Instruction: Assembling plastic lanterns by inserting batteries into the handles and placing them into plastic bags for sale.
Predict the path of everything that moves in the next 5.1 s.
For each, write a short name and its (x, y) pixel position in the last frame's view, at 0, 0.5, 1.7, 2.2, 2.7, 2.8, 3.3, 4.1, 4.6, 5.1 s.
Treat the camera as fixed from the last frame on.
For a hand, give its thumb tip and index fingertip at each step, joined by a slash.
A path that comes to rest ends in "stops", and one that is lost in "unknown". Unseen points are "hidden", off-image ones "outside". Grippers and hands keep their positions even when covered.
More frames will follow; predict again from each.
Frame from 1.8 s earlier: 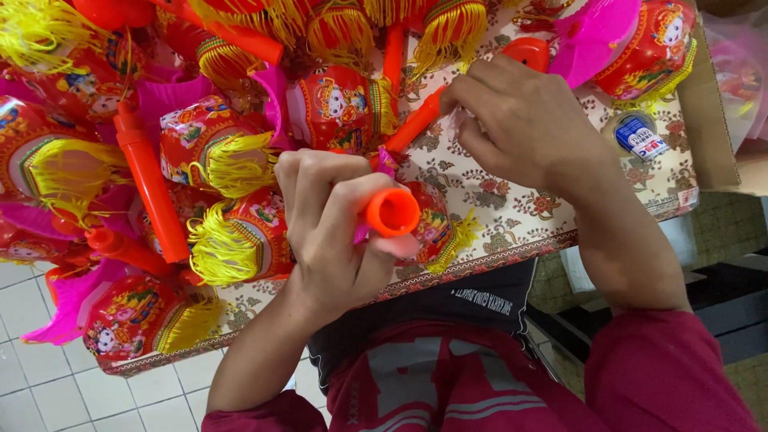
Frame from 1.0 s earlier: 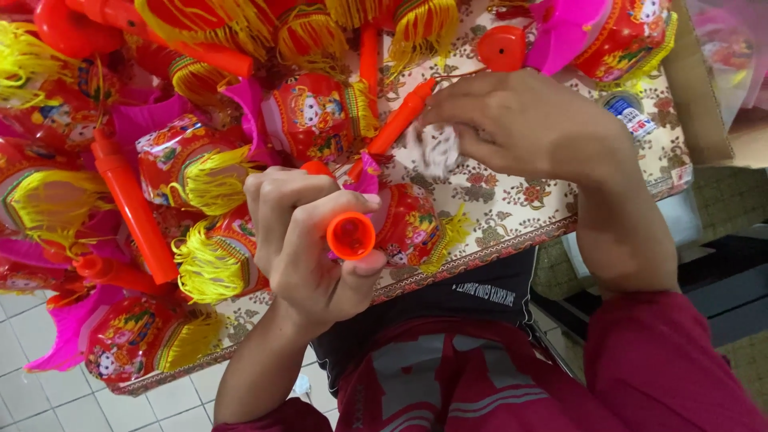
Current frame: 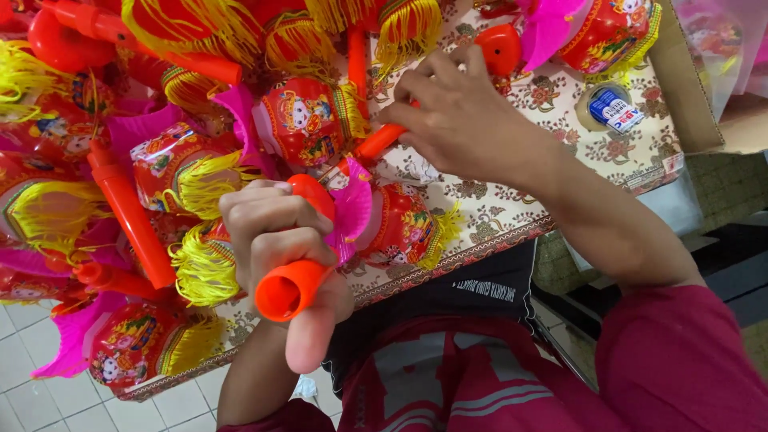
red tube lantern handle: (292, 288) (308, 270) (383, 255) (384, 253) (333, 254) (322, 253) (355, 252) (389, 233) (399, 234) (386, 231)
blue and white battery: (618, 114) (618, 114) (618, 114) (618, 114) (620, 116) (620, 116) (622, 118) (520, 282) (431, 264) hidden
red lantern handle with wire: (382, 140) (388, 139) (383, 132) (384, 131) (395, 126) stops
left hand: (298, 368)/(328, 253) (327, 299)/(330, 238) (388, 263)/(390, 212) (389, 227)/(385, 206) (351, 246)/(341, 182) (349, 242)/(337, 179) (369, 209)/(372, 192) (383, 226)/(396, 183) (400, 264)/(405, 185) (378, 221)/(399, 189)
right hand: (402, 134)/(382, 111) (414, 118)/(406, 113) (403, 119)/(404, 117) (411, 109)/(415, 106) (489, 53)/(457, 59) (569, 16)/(549, 38) (593, 128)/(620, 94) (509, 291)/(543, 266) (425, 261)/(446, 269) (565, 203)/(550, 186)

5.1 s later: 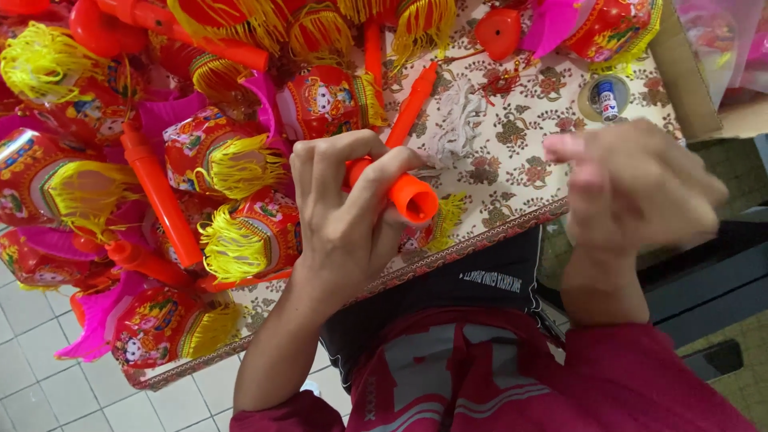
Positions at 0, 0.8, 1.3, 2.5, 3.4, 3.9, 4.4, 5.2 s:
red tube lantern handle: (406, 194) (388, 177) (383, 179) (400, 185) (400, 185) (375, 167) (485, 68) (440, 156)
blue and white battery: (606, 100) (606, 100) (606, 100) (475, 155) (417, 174) (375, 148) outside (400, 166)
left hand: (398, 184)/(417, 155) (404, 213)/(402, 149) (403, 216)/(400, 157) (431, 216)/(402, 161) (437, 212)/(404, 161) (391, 198)/(379, 156) (347, 213)/(313, 131) (414, 200)/(376, 167)
right hand: (573, 166)/(557, 155) (483, 140)/(482, 135) (598, 103)/(614, 87) (493, 175)/(563, 141) (421, 194)/(426, 162) (381, 206)/(379, 121) (443, 119)/(503, 39) (463, 159)/(450, 141)

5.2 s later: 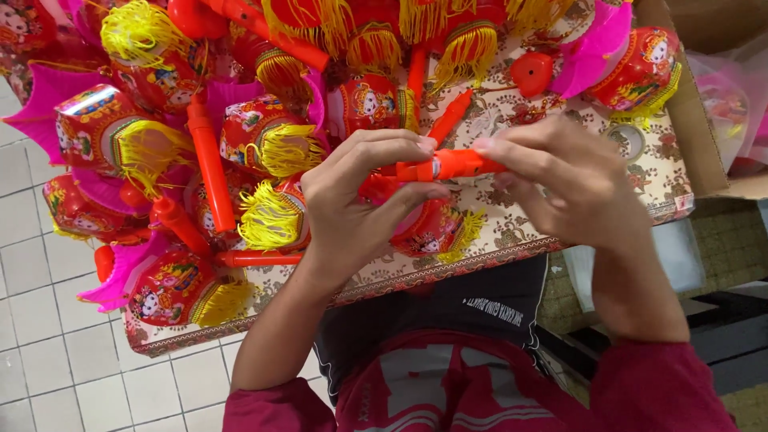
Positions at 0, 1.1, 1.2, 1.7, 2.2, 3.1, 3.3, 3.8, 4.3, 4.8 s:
red tube lantern handle: (474, 162) (519, 161) (517, 163) (523, 155) (516, 161) (505, 146) (511, 150) (500, 140) (501, 152) (486, 169)
left hand: (451, 190)/(425, 153) (445, 187)/(422, 161) (445, 189)/(421, 162) (446, 189)/(423, 163) (445, 194)/(422, 167) (438, 178)/(412, 151) (438, 185)/(414, 155) (427, 174)/(398, 145) (434, 175)/(411, 148) (439, 185)/(427, 155)
right hand: (494, 169)/(487, 148) (550, 178)/(567, 133) (543, 180)/(554, 140) (576, 173)/(551, 117) (540, 171)/(527, 138) (541, 143)/(568, 114) (547, 143)/(560, 121) (528, 153)/(544, 116) (543, 154)/(526, 141) (520, 154)/(505, 174)

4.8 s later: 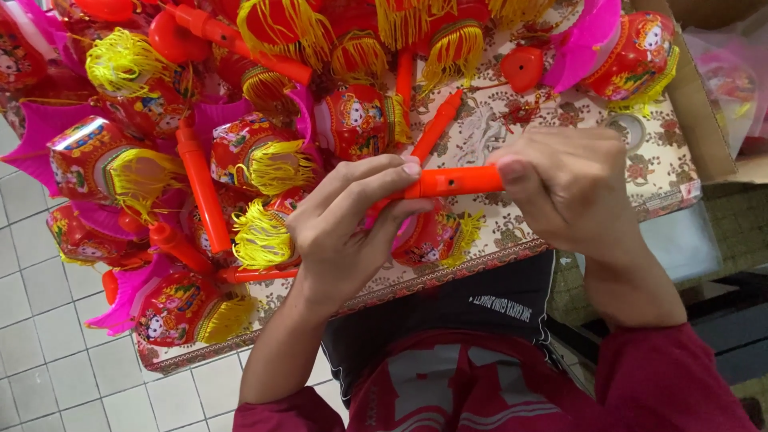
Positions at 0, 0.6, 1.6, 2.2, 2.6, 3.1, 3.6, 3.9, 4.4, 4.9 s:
red tube lantern handle: (474, 180) (473, 222) (569, 245) (599, 277) (594, 273) (590, 268) (587, 271) (588, 271) (586, 235) (530, 192)
red lantern with pink roof: (427, 235) (427, 235) (453, 244) (444, 272) (443, 276) (443, 274) (442, 279) (439, 273) (442, 249) (455, 240)
left hand: (428, 198)/(412, 171) (452, 239)/(447, 215) (470, 276)/(402, 205) (427, 324)/(404, 210) (416, 327)/(409, 219) (419, 330)/(409, 221) (420, 339)/(412, 226) (418, 326)/(401, 220) (465, 268)/(380, 207) (482, 250)/(426, 205)
right hand: (506, 164)/(496, 181) (487, 230)/(473, 235) (588, 259)/(549, 215) (632, 309)/(562, 240) (632, 296)/(556, 241) (626, 276)/(550, 243) (613, 280)/(548, 247) (610, 277)/(550, 245) (603, 236)/(563, 205) (552, 190)/(518, 190)

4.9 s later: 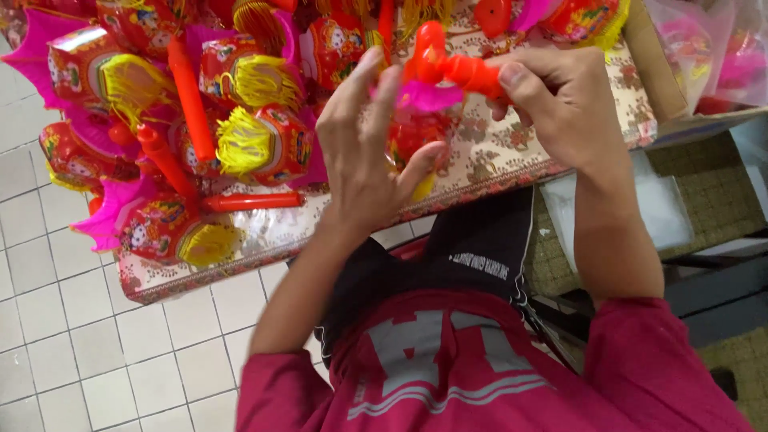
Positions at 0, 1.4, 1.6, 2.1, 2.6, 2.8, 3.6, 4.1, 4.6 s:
red tube lantern handle: (486, 79) (395, 33) (390, 42) (392, 43) (399, 46) (386, 41) (422, 50) (379, 80) (422, 89)
blue and white battery: hidden hidden hidden hidden hidden hidden (449, 44) (614, 27) (581, 61)
left hand: (445, 141)/(389, 77) (382, 43)/(375, 25) (382, 40)/(365, 43) (386, 40)/(372, 37) (402, 50)/(389, 32) (391, 42)/(372, 33) (379, 34)/(392, 51) (413, 62)/(390, 61) (392, 40)/(402, 58)
right hand: (502, 66)/(478, 86) (404, 47)/(384, 20) (392, 57)/(390, 29) (390, 60)/(394, 36) (381, 52)/(381, 26) (392, 51)/(373, 20) (443, 69)/(447, 8) (610, 24)/(624, 13) (556, 76)/(577, 47)

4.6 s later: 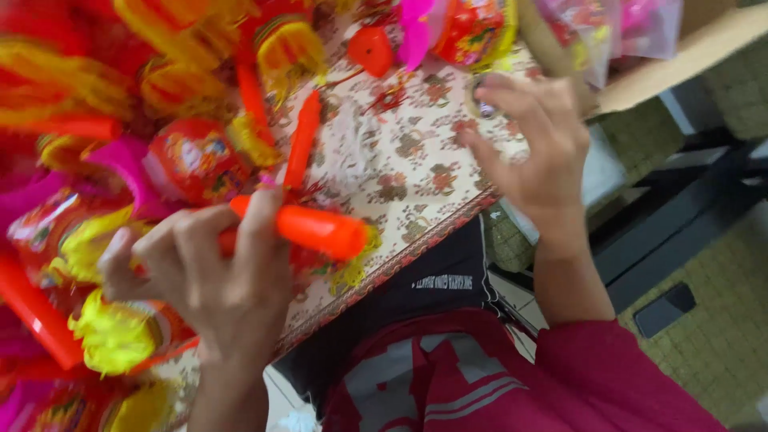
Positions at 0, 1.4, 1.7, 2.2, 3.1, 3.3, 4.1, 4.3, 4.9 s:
red tube lantern handle: (312, 228) (258, 205) (210, 261) (324, 242) (273, 151) (294, 150) (292, 149) (290, 145) (275, 138)
blue and white battery: hidden (499, 99) (487, 101) (405, 152) hidden hidden hidden hidden hidden
left hand: (251, 188)/(274, 199) (235, 226)/(232, 193) (231, 228)/(236, 204) (259, 251)/(263, 209) (235, 221)/(200, 184) (244, 212)/(208, 178) (234, 221)/(203, 187) (230, 222)/(202, 189) (221, 223)/(179, 194)
right hand: (462, 144)/(474, 104) (484, 106)/(493, 82) (469, 111)/(478, 90) (343, 287)/(315, 184) (273, 168)/(239, 151) (256, 166)/(288, 134) (298, 161)/(318, 103) (310, 153)/(327, 72) (316, 105)/(335, 49)

